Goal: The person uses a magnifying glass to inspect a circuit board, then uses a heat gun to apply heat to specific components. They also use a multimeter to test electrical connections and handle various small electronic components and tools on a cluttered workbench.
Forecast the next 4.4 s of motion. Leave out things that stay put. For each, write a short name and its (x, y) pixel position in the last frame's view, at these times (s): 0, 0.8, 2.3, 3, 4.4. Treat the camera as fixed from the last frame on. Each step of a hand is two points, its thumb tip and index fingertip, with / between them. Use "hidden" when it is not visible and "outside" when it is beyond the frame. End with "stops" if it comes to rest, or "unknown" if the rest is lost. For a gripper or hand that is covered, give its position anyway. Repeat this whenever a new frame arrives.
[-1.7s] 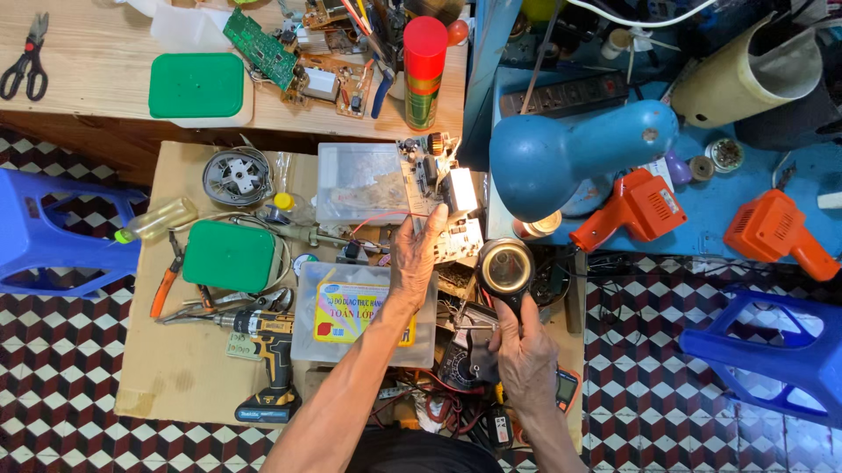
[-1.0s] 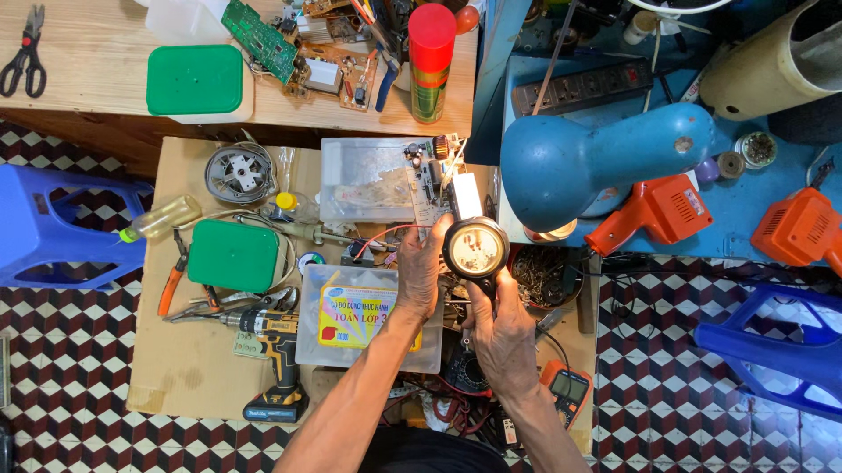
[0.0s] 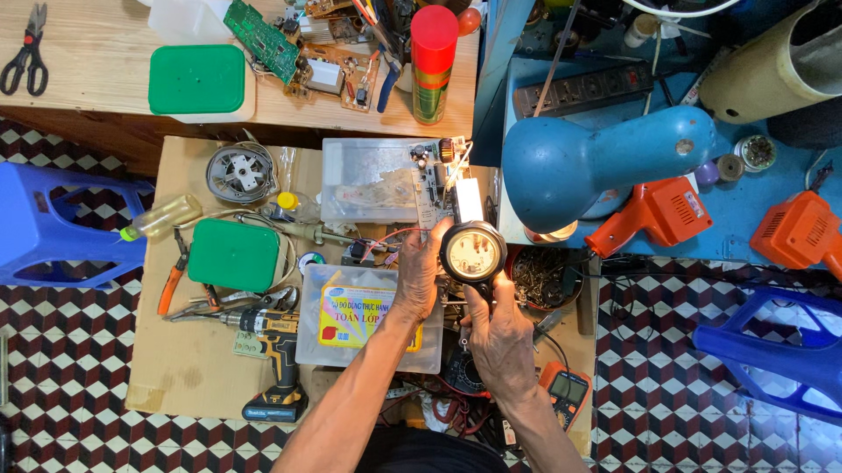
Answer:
circuit board with yellow-green underside: (446, 194) (443, 195) (441, 198) (442, 199) (430, 218)
black magnifying glass on clip stand: (472, 254) (466, 256) (465, 255) (458, 255) (546, 297)
left hand: (443, 224)/(451, 220) (440, 225)/(447, 222) (438, 225)/(446, 225) (438, 226)/(444, 224) (424, 233)/(437, 229)
right hand: (469, 293)/(480, 279) (467, 295)/(479, 271) (462, 294)/(476, 265) (456, 294)/(470, 272) (537, 333)/(542, 326)

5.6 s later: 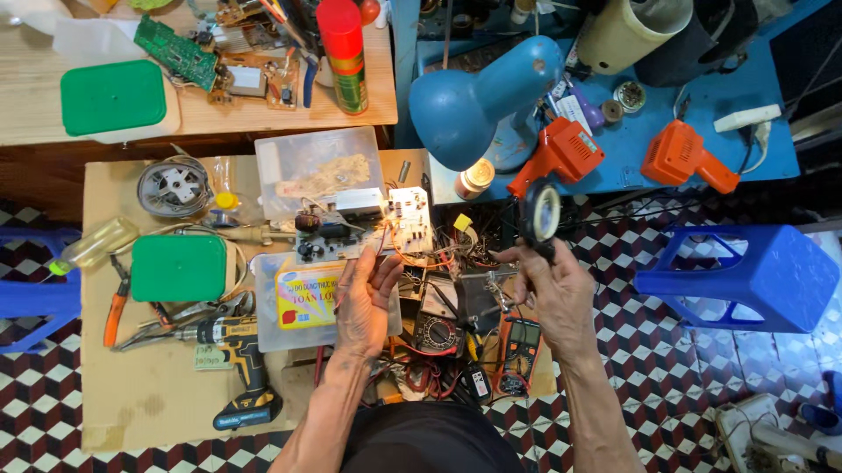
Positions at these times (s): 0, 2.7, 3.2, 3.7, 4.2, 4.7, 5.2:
circuit board with yellow-green underside: (368, 226) (328, 298) (321, 305) (320, 310) (308, 316) stops
black magnifying glass on clip stand: (542, 214) hidden hidden (634, 132) stops
left hand: (366, 253)/(373, 252) (352, 327)/(365, 329) (286, 362)/(277, 353) (292, 362)/(231, 318) (290, 359)/(255, 316) stops

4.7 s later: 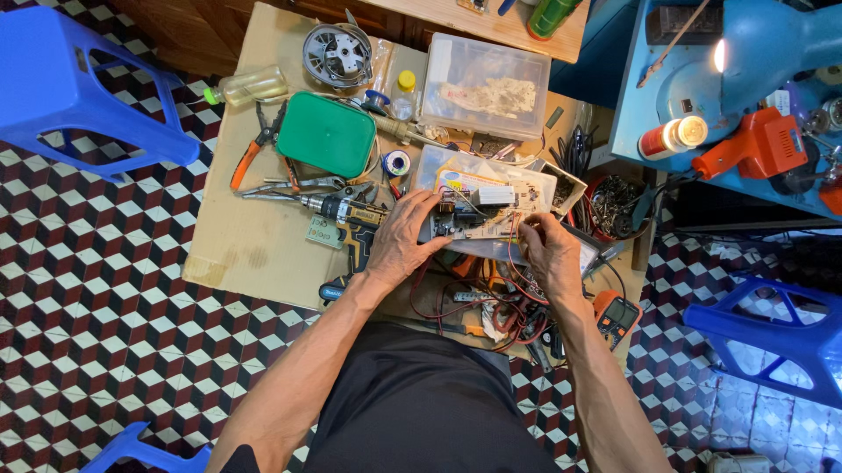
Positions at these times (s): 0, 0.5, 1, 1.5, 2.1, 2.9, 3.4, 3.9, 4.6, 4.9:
circuit board with yellow-green underside: (482, 210) (481, 210) (489, 208) (504, 212) (510, 190) (494, 187) (499, 177) (445, 190) (449, 204) (452, 207)
orange soldering heat gun: (759, 146) (759, 146) (759, 146) (759, 146) (759, 146) (759, 146) (759, 146) (759, 146) (792, 163) (796, 160)
left hand: (448, 244)/(437, 194) (446, 243)/(436, 195) (449, 245)/(446, 220) (463, 236)/(459, 228) (481, 232)/(491, 228) (467, 238)/(478, 228) (469, 231)/(482, 223) (431, 221)/(438, 217) (471, 221)/(468, 213) (485, 224)/(480, 215)
right hand: (521, 228)/(524, 225) (521, 226)/(525, 223) (545, 240)/(549, 228) (545, 252)/(541, 246) (499, 258)/(511, 238) (488, 259)/(503, 233) (511, 255)/(533, 228) (734, 266)/(706, 261) (740, 157)/(724, 163) (747, 160)/(730, 154)

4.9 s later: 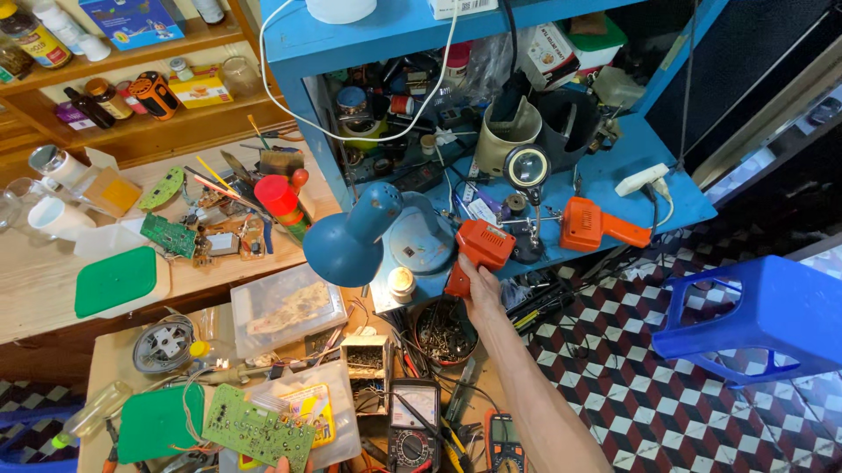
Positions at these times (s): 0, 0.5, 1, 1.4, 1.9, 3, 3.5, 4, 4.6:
orange soldering heat gun: (480, 248) (486, 277) (473, 429) (385, 395) (382, 374) (372, 374) stops
left hand: (292, 429)/(298, 415) (283, 442)/(291, 425) outside/(274, 463) outside/(270, 461) (270, 468)/(281, 454) (269, 463)/(276, 441) (281, 459)/(283, 434) (282, 462)/(287, 439) (289, 461)/(290, 439)
right hand: (464, 258)/(461, 254) (474, 286)/(469, 279) (451, 434)/(458, 406) (376, 418)/(386, 418) (379, 397)/(397, 407) (369, 397)/(387, 404) (364, 397)/(379, 408) stops

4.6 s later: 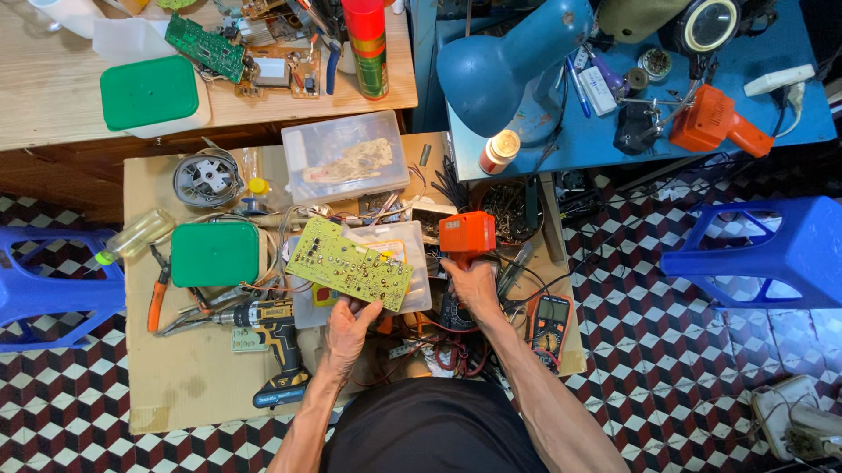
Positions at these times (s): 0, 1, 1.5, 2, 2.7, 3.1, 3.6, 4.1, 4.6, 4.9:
circuit board with yellow-green underside: (349, 265) (359, 257) (354, 266) (373, 264) (372, 258) stops
orange soldering heat gun: (466, 235) (472, 249) (502, 265) (506, 332) (498, 344) (495, 349) (494, 345) (491, 340) stops
left hand: (379, 304)/(374, 286) (381, 305)/(375, 270) (382, 306)/(368, 258) (402, 296)/(404, 296) (401, 294)/(400, 283) (403, 298)/(402, 285) stops
right hand: (444, 261)/(451, 273) (448, 271)/(456, 283) (478, 286)/(482, 284) (468, 343)/(470, 335) (460, 361)/(458, 355) (459, 363)/(469, 336) (455, 360)/(455, 351) (452, 356)/(462, 332) (454, 352)/(454, 347) (454, 351)/(453, 347)

